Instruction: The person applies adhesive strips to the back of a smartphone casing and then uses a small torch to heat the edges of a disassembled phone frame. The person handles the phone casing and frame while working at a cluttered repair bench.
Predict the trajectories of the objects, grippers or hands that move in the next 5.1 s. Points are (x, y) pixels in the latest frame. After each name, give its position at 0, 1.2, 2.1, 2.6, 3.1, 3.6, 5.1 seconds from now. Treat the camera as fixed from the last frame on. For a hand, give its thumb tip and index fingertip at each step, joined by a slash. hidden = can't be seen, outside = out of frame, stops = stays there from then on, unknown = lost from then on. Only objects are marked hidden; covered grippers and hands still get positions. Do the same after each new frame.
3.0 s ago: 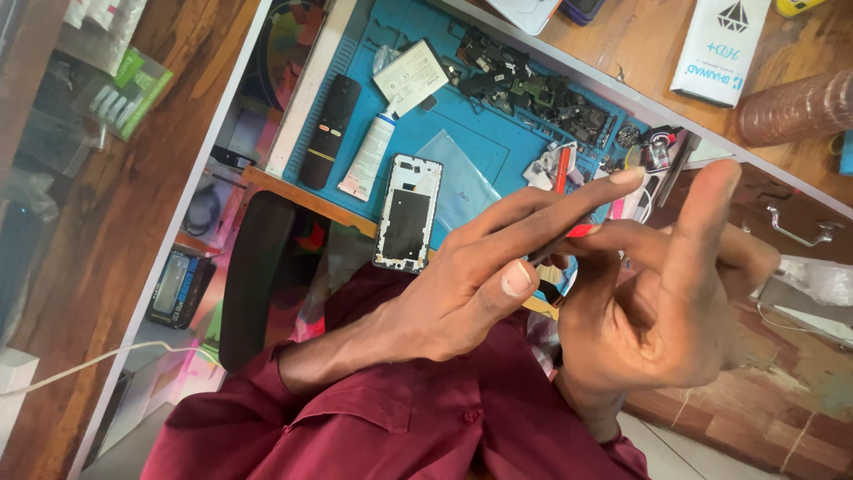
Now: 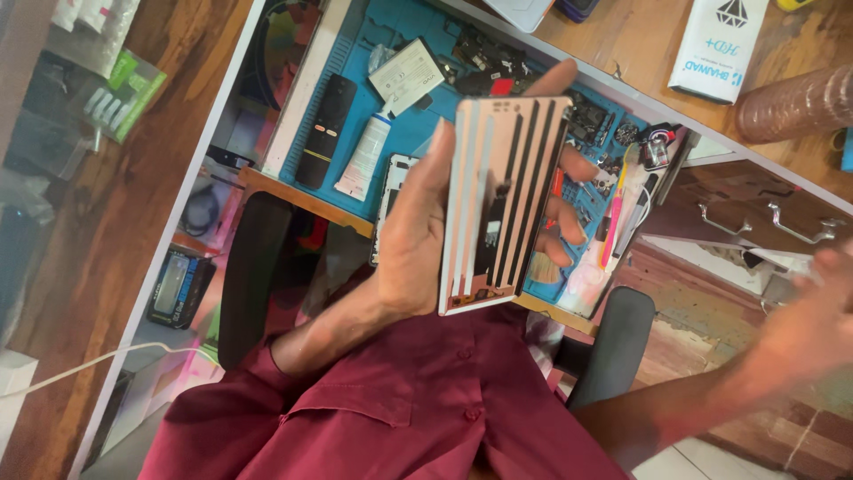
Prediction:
copper-backed phone panel with black adhesive stripes: (501, 203) (526, 202) (535, 222) (541, 218) (541, 226) (537, 227) (523, 225)
left hand: (437, 120)/(550, 93) (499, 228)/(571, 130) (515, 242)/(588, 150) (518, 243)/(596, 154) (514, 251)/(601, 155) (512, 247)/(599, 164) (507, 252)/(561, 140)
right hand: (808, 253)/outside (526, 197)/(643, 150) (574, 228)/(650, 153) (585, 222)/(666, 160) (590, 224)/(709, 172) (587, 228)/(674, 159) (530, 225)/(565, 209)

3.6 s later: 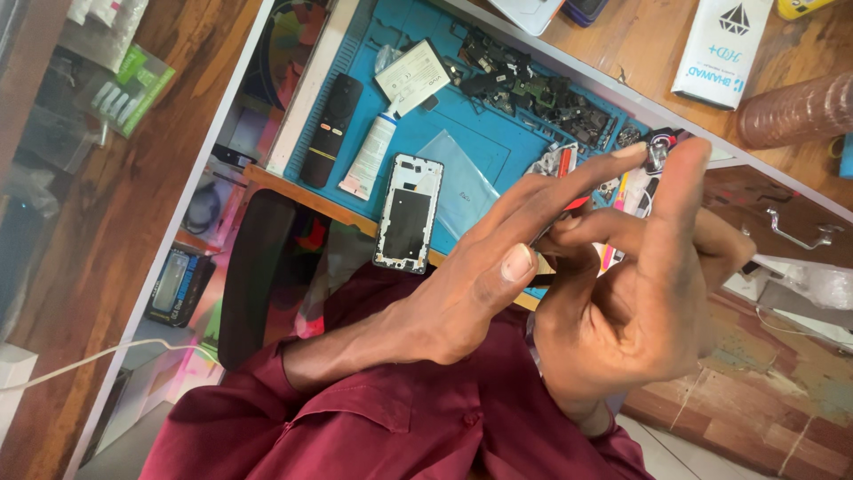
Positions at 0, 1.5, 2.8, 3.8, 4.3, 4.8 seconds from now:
copper-backed phone panel with black adhesive stripes: (546, 231) (533, 229) (534, 229) (531, 227) (541, 235) (525, 223)
left hand: (524, 250)/(608, 169) (518, 256)/(571, 145) (523, 274)/(565, 145) (517, 266)/(563, 143) (529, 273)/(575, 150) (513, 254)/(569, 130)
right hand: (594, 232)/(686, 166) (539, 228)/(572, 213) (497, 245)/(576, 200) (512, 227)/(573, 210) (520, 233)/(576, 202) (520, 261)/(562, 212)

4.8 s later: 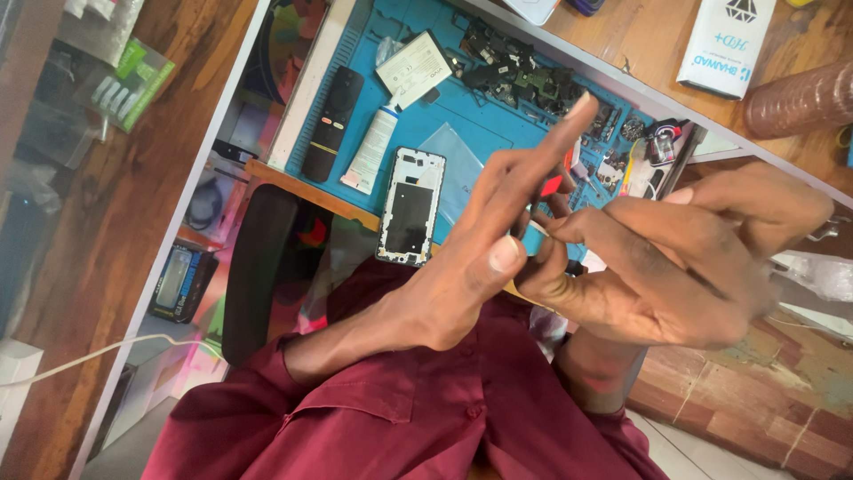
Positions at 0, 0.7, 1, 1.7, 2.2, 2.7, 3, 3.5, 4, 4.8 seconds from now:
copper-backed phone panel with black adhesive stripes: (525, 217) (474, 185) (461, 175) (506, 213) (518, 228) (546, 226) (542, 217) (594, 222) (591, 230) (576, 234)
white adhesive backing strip: (538, 228) (523, 288) (597, 341) (836, 231) (777, 209) hidden hidden hidden hidden hidden
white adhesive backing strip: hidden (447, 195) (430, 185) (471, 205) (481, 217) (508, 220) (510, 222) (546, 210) (529, 225) (515, 230)
left hand: (512, 249)/(569, 123) (399, 121)/(466, 58) (368, 107)/(439, 41) (431, 119)/(542, 79) (451, 138)/(574, 98) (518, 221)/(513, 143) (509, 166)/(562, 101) (551, 161)/(545, 123) (554, 162)/(558, 136) (541, 160)/(540, 131)
right hand: (520, 257)/(563, 207) (586, 323)/(596, 311) (684, 366)/(698, 359) (833, 305)/(849, 306) (779, 280)/(840, 269) (652, 221)/(586, 195) (607, 217)/(555, 194) (644, 271)/(568, 224) (629, 296)/(567, 233) (613, 302)/(565, 229)

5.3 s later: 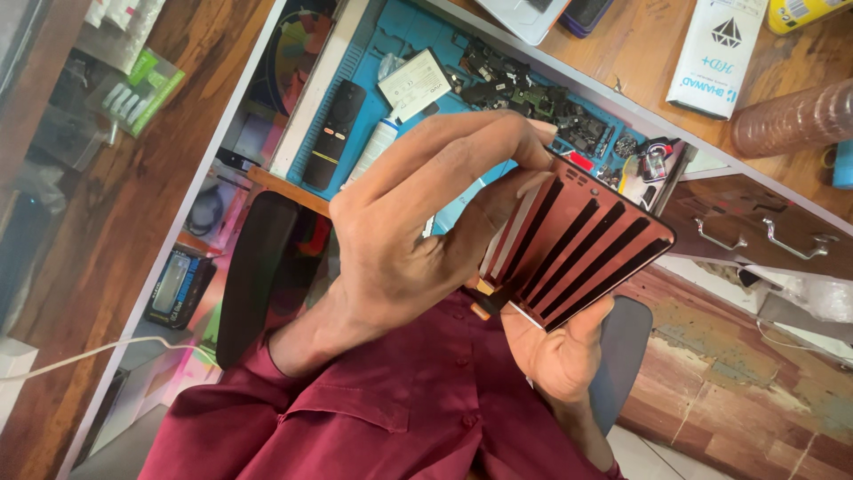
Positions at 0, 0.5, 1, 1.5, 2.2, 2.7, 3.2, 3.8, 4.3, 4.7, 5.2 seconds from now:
copper-backed phone panel with black adhesive stripes: (568, 237) (573, 238) (607, 188) (719, 178) (687, 232) (683, 231) (653, 231) (631, 235) (613, 249) stops
white adhesive backing strip: (509, 237) (533, 190) (540, 217) (493, 365) (772, 255) hidden hidden hidden hidden hidden hidden
left hand: (540, 167)/(526, 132) (536, 162)/(526, 142) (518, 229)/(517, 204) (519, 288)/(521, 269) (633, 241)/(642, 232) (636, 130)/(653, 106) (589, 148)/(614, 130) (544, 162)/(594, 127) (529, 157)/(589, 129) (560, 159)/(576, 120) (558, 162)/(569, 141)
right hand: (611, 304)/(561, 230) (614, 289)/(554, 222) (650, 234)/(588, 175) (753, 226)/(709, 163) (731, 291)/(659, 215) (721, 300)/(642, 221) (708, 309)/(605, 207) (684, 305)/(588, 213) (673, 318)/(578, 220) (669, 312)/(577, 217) (669, 314)/(570, 238)

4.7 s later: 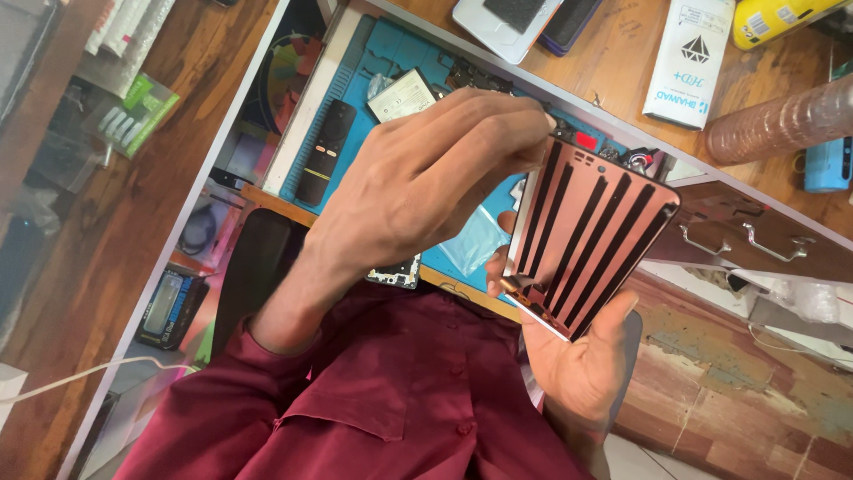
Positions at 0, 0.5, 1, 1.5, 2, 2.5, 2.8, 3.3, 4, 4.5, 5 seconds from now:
copper-backed phone panel with black adhesive stripes: (584, 240) (585, 241) (585, 242) (580, 243) (581, 239) (566, 234) (567, 233) (559, 230) (554, 230) (560, 230) (562, 230)
left hand: (528, 163)/(538, 125) (528, 165)/(534, 145) (529, 174)/(534, 145) (527, 171)/(522, 153) (523, 167)/(522, 146) (514, 169)/(524, 137) (513, 168)/(522, 144) (510, 163)/(518, 143) (495, 158)/(506, 137) (497, 161)/(501, 139) (501, 157)/(514, 130)
right hand: (639, 304)/(552, 220) (639, 306)/(547, 240) (639, 313)/(563, 215) (636, 314)/(559, 217) (631, 315)/(571, 216) (615, 310)/(570, 202) (615, 310)/(567, 201) (606, 306)/(565, 204) (610, 293)/(538, 225) (611, 291)/(540, 215) (615, 288)/(539, 218)

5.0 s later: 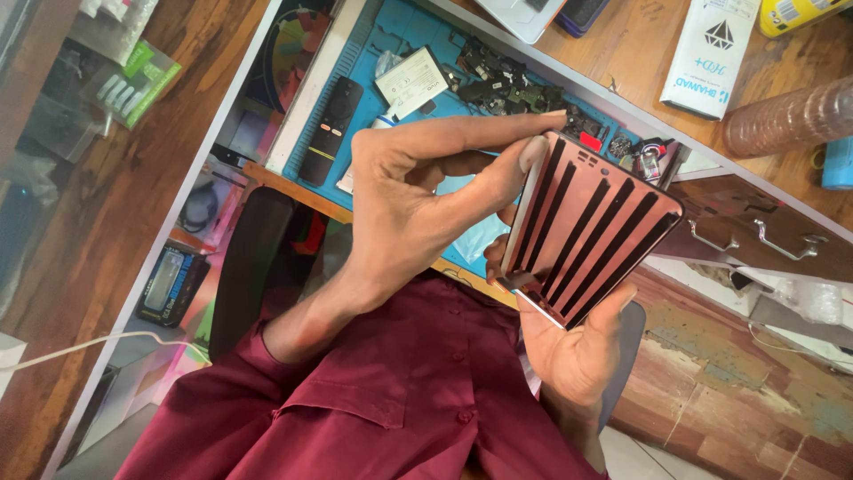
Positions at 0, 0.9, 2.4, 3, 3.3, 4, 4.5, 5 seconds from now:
copper-backed phone panel with black adhesive stripes: (584, 231) (571, 229) (564, 229) (556, 231) (560, 227) (580, 216) stops
left hand: (527, 152)/(542, 123) (525, 157)/(524, 127) (512, 159)/(519, 135) (501, 133)/(517, 111) (501, 131)/(516, 111) (514, 215)/(526, 193) (538, 132)/(545, 96) (539, 126)/(539, 109)
right hand: (636, 293)/(557, 216) (616, 290)/(582, 221) (621, 288)/(551, 197) (615, 285)/(546, 198) (620, 269)/(538, 203) (635, 253)/(556, 217) (633, 259)/(549, 197) (632, 260)/(548, 199)

